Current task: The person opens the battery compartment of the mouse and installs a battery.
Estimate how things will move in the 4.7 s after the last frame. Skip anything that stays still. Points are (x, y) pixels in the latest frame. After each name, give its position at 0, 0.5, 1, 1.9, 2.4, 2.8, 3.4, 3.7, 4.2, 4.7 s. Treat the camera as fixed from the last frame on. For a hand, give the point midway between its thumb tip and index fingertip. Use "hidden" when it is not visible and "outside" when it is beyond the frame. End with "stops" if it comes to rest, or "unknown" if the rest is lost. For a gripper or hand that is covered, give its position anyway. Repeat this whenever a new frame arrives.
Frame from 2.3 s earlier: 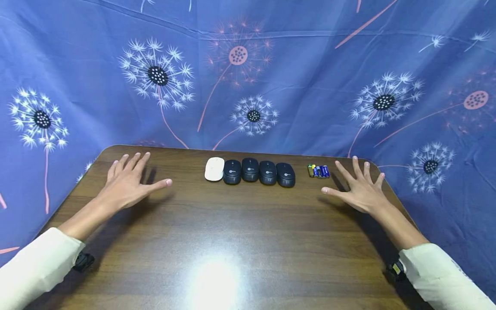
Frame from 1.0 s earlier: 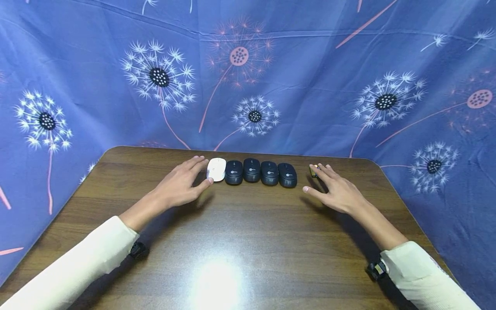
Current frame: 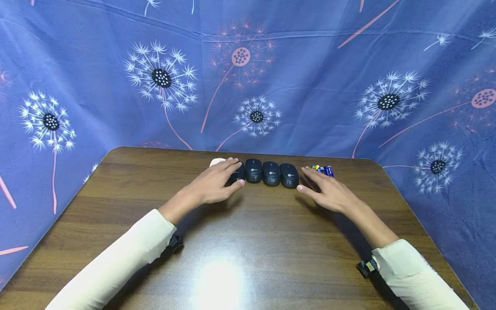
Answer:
black wireless mouse: (289, 176) (289, 176) (289, 176) (290, 176) (293, 185) (292, 192) (287, 200) (282, 202) (268, 202) (253, 201)
left hand: (246, 173) (265, 179) (286, 184) (295, 187) (298, 196) (297, 203) (289, 211) (284, 212) (268, 212) (251, 211)
right hand: (307, 178) (305, 179) (301, 182) (298, 185) (304, 192) (302, 200) (297, 209) (292, 211) (277, 211) (262, 211)

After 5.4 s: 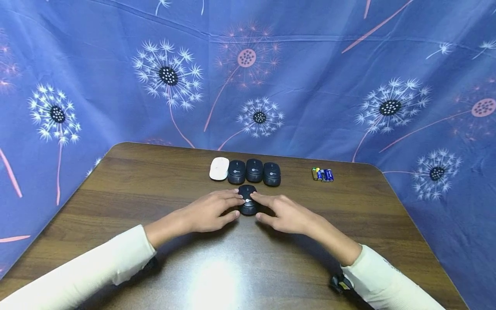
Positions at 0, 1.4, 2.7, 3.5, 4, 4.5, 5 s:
left hand: (245, 209) (253, 202) (249, 192) (252, 189) (249, 193) stops
right hand: (258, 205) (255, 202) (258, 190) (257, 191) (256, 188) (252, 194) (253, 192)

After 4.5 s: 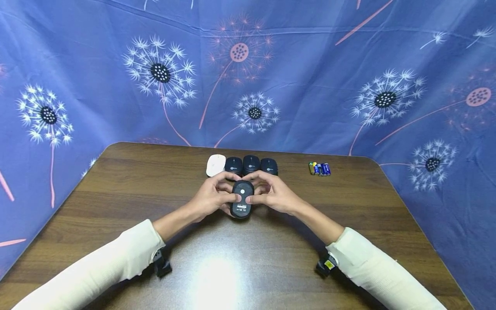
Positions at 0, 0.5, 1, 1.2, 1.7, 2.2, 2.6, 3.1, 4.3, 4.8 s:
black battery cover: (244, 184) (246, 180) (249, 175) (252, 173) (265, 174) (283, 178) (296, 178) (312, 179) (333, 194) (332, 195)
right hand: (248, 191) (249, 189) (252, 180) (255, 177) (269, 177) (287, 181) (301, 181) (318, 181) (338, 195) (340, 183)

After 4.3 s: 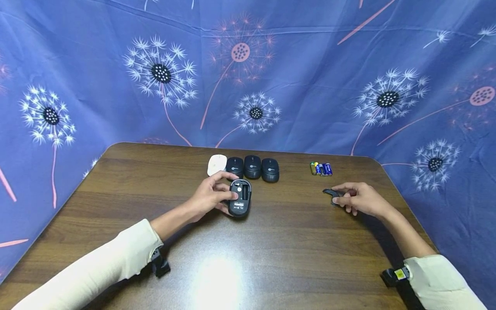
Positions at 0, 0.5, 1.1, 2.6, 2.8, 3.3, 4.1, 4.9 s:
blue AA battery: (329, 170) (329, 170) (329, 170) (336, 172) (337, 173) (343, 169) (336, 168) (298, 176)
right hand: (339, 195) (342, 183) (342, 175) (340, 170) (341, 170) (350, 166) (341, 166) (301, 175)

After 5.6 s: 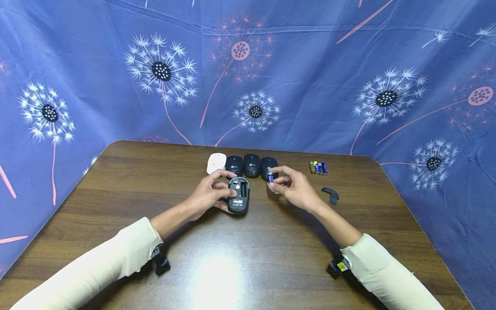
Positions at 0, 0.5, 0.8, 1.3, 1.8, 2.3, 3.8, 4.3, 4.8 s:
black wireless mouse: (238, 195) (239, 196) (239, 195) (239, 195) (239, 195) (240, 195) (245, 189) (252, 197) (253, 205)
blue AA battery: (270, 176) (259, 179) (253, 177) (246, 182) (245, 186) (245, 189) (250, 184) (257, 191) (257, 198)
left hand: (240, 186) (240, 186) (239, 186) (240, 186) (240, 186) (242, 186) (243, 182) (249, 191) (250, 201)
right hand: (274, 179) (262, 180) (256, 178) (248, 182) (247, 187) (249, 183) (258, 180) (264, 189) (265, 197)

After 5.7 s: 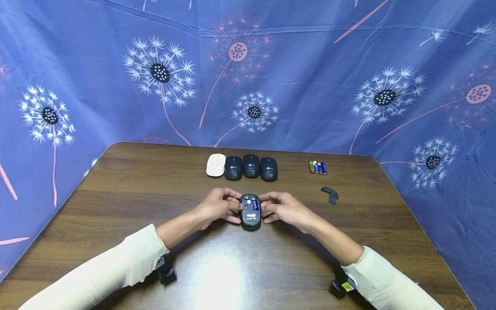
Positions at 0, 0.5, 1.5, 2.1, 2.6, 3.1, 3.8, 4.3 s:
black wireless mouse: (269, 169) (269, 169) (269, 169) (269, 166) (270, 167) (279, 167) stops
left hand: (247, 205) (246, 190) (268, 175) (276, 175) (280, 176) (290, 175) stops
right hand: (265, 205) (267, 201) (275, 177) (275, 176) (277, 176) (287, 178) (291, 179) (291, 174)

